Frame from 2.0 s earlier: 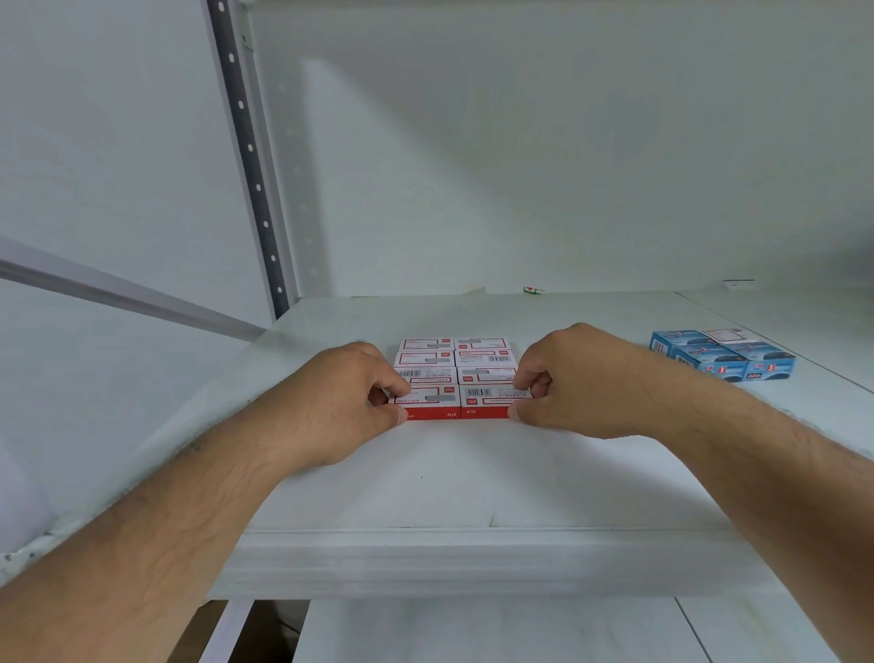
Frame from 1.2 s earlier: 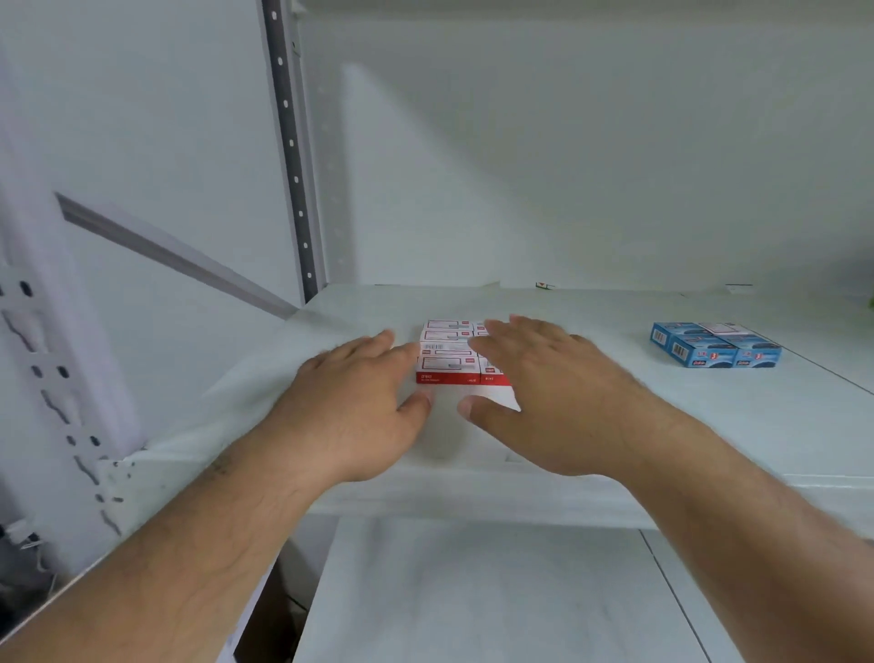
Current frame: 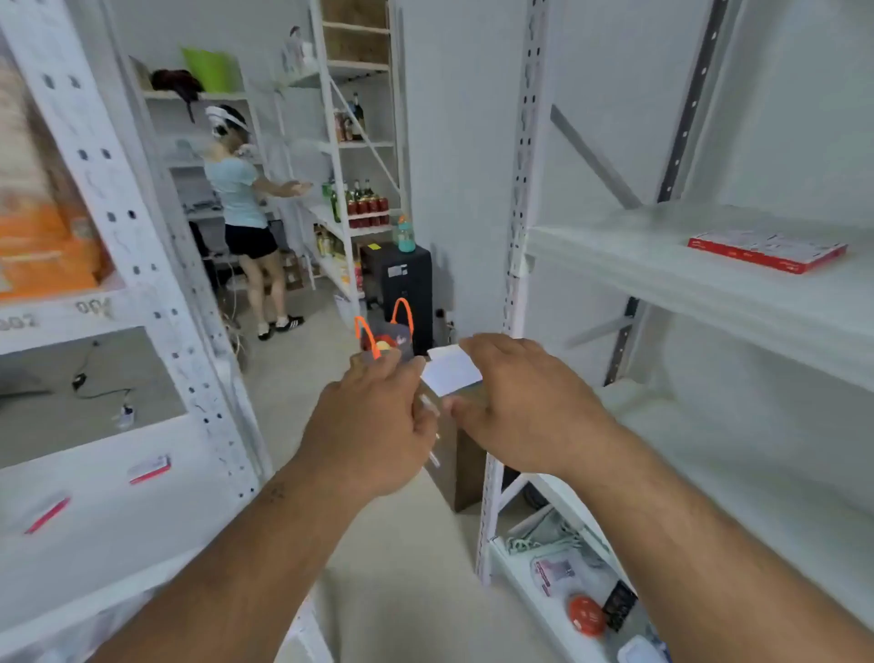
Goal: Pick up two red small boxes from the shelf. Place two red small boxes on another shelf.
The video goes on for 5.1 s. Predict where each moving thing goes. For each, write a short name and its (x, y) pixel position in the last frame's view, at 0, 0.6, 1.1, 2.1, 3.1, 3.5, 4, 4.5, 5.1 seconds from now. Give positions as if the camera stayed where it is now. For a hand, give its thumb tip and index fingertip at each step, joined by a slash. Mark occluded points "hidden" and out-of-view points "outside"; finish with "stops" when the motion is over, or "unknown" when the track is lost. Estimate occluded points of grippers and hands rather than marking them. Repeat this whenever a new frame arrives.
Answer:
small red and white box: (46, 513) (46, 513) (46, 513) (46, 513) (43, 516) (34, 518) (6, 530) (146, 527) (495, 420)
small red and white box: (149, 469) (149, 469) (149, 469) (149, 469) (138, 479) (114, 485) (95, 519) (228, 532) (646, 502)
left hand: (435, 401)/(424, 357) outside outside outside (24, 533)/(10, 528) outside outside (84, 544)/(117, 505) (448, 430)/(474, 402)
right hand: (446, 392)/(456, 339) outside/(174, 595) outside/(140, 591) (35, 530)/(68, 485) (146, 473)/(149, 470) (112, 495)/(126, 476) (85, 535)/(100, 522) (201, 567)/(212, 545) (651, 558)/(660, 535)

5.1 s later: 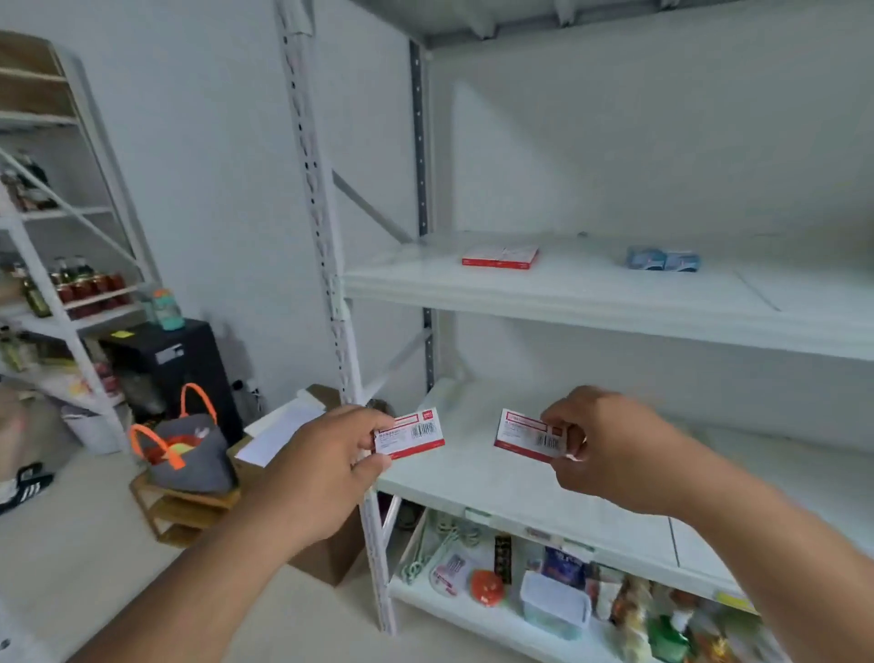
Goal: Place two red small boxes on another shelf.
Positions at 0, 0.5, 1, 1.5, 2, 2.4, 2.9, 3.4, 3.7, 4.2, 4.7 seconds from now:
small red and white box: (408, 435) (450, 302) (456, 264) (473, 265) stops
small red and white box: (531, 436) (526, 301) (512, 265) (518, 271) stops
left hand: (384, 458)/(396, 424) (433, 308)/(444, 289) (440, 266)/(449, 253) (461, 262)/(469, 252) (461, 260)/(469, 255) (464, 260)/(470, 258) (464, 259)/(472, 256) (462, 189)/(467, 216) (475, 187)/(480, 221) (454, 196)/(464, 231) (453, 198)/(462, 235)
right hand: (556, 462)/(552, 448) (538, 313)/(533, 292) (522, 268)/(517, 256) (527, 269)/(522, 260) (511, 265)/(513, 264) (508, 261)/(515, 265) (508, 261)/(513, 263) (541, 193)/(553, 225) (535, 192)/(536, 226) (536, 197)/(538, 227) (534, 200)/(537, 225)

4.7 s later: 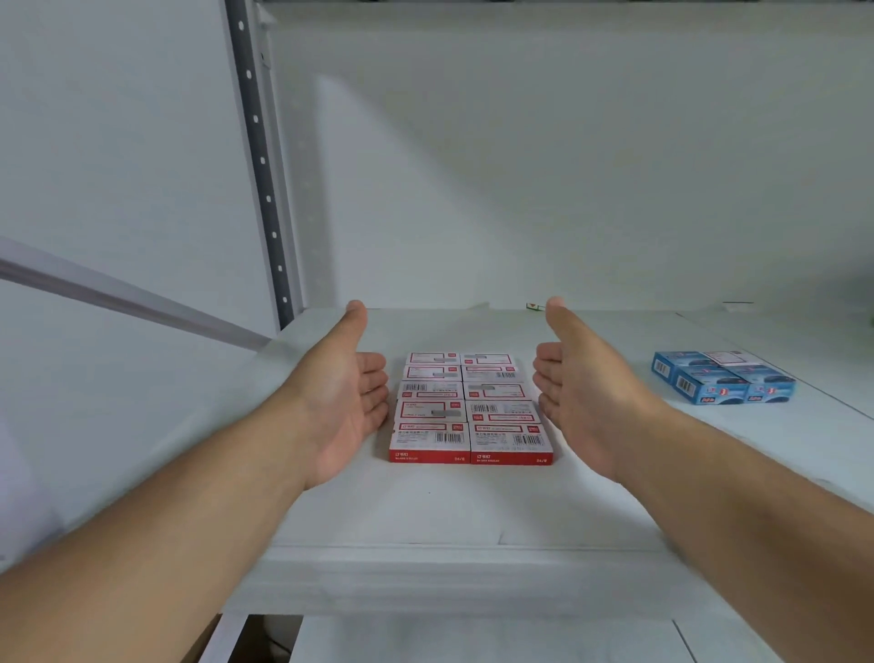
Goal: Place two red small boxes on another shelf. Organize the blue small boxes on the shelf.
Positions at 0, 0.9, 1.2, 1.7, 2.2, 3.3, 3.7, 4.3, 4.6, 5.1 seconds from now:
small red and white box: (430, 442) (433, 442) (432, 440) (432, 435) (462, 434) stops
small blue box: (714, 388) (714, 388) (714, 388) (714, 388) (714, 388) (714, 388) (715, 385) (694, 386) (692, 393) (681, 392)
small blue box: (766, 385) (766, 385) (766, 385) (766, 385) (766, 385) (766, 385) (767, 384) (752, 385) (748, 394) (733, 393)
left hand: (364, 300)/(381, 361) (409, 440)/(416, 421) (402, 437)/(412, 427) (401, 431)/(410, 432) (525, 450)/(501, 340) (849, 425)/(766, 365) (767, 403)/(704, 342) (735, 397)/(706, 364) (718, 396)/(700, 365) (721, 402)/(702, 375)
right hand: (549, 305)/(534, 339) (542, 454)/(541, 446) (541, 441)/(540, 447) (541, 434)/(539, 445) (581, 451)/(584, 371) outside (810, 394)/(778, 338) (807, 397)/(776, 385) (796, 401)/(766, 378) (784, 402)/(759, 372)

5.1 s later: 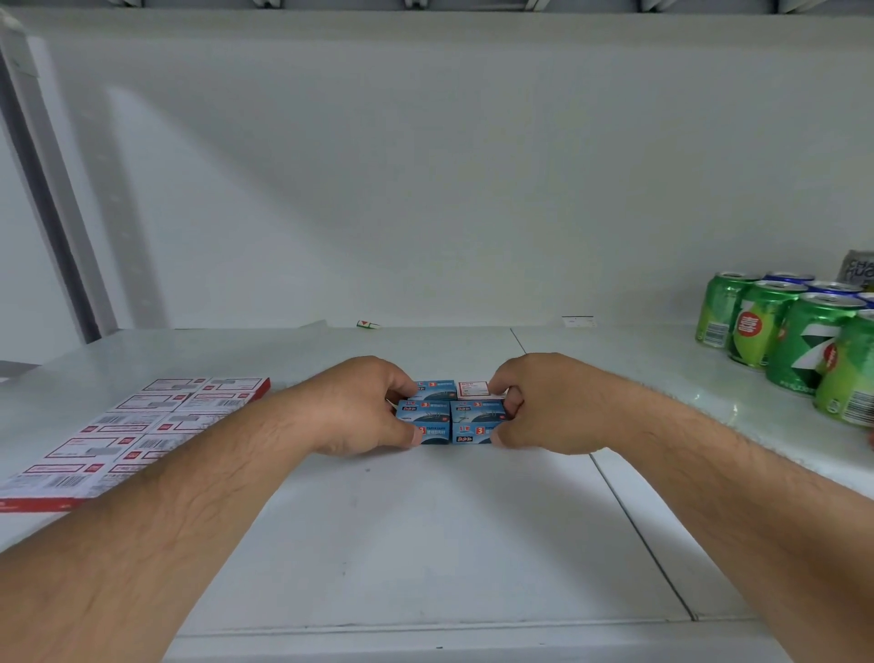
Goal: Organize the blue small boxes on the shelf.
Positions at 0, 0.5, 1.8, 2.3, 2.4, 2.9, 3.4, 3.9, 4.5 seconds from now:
left hand: (423, 435)/(426, 404) (433, 435)/(430, 405) (430, 440)/(418, 378) (424, 437)/(414, 391) (426, 437)/(414, 391) (436, 433)/(427, 401) (440, 426)/(427, 419) (433, 420)/(432, 411) (432, 414)/(429, 404)
right hand: (491, 434)/(492, 399) (491, 434)/(499, 412) (495, 433)/(493, 400) (496, 432)/(493, 405) (495, 432)/(495, 407) (495, 424)/(508, 409) (495, 418)/(502, 414) (492, 418)/(499, 410) (492, 413)/(491, 405)

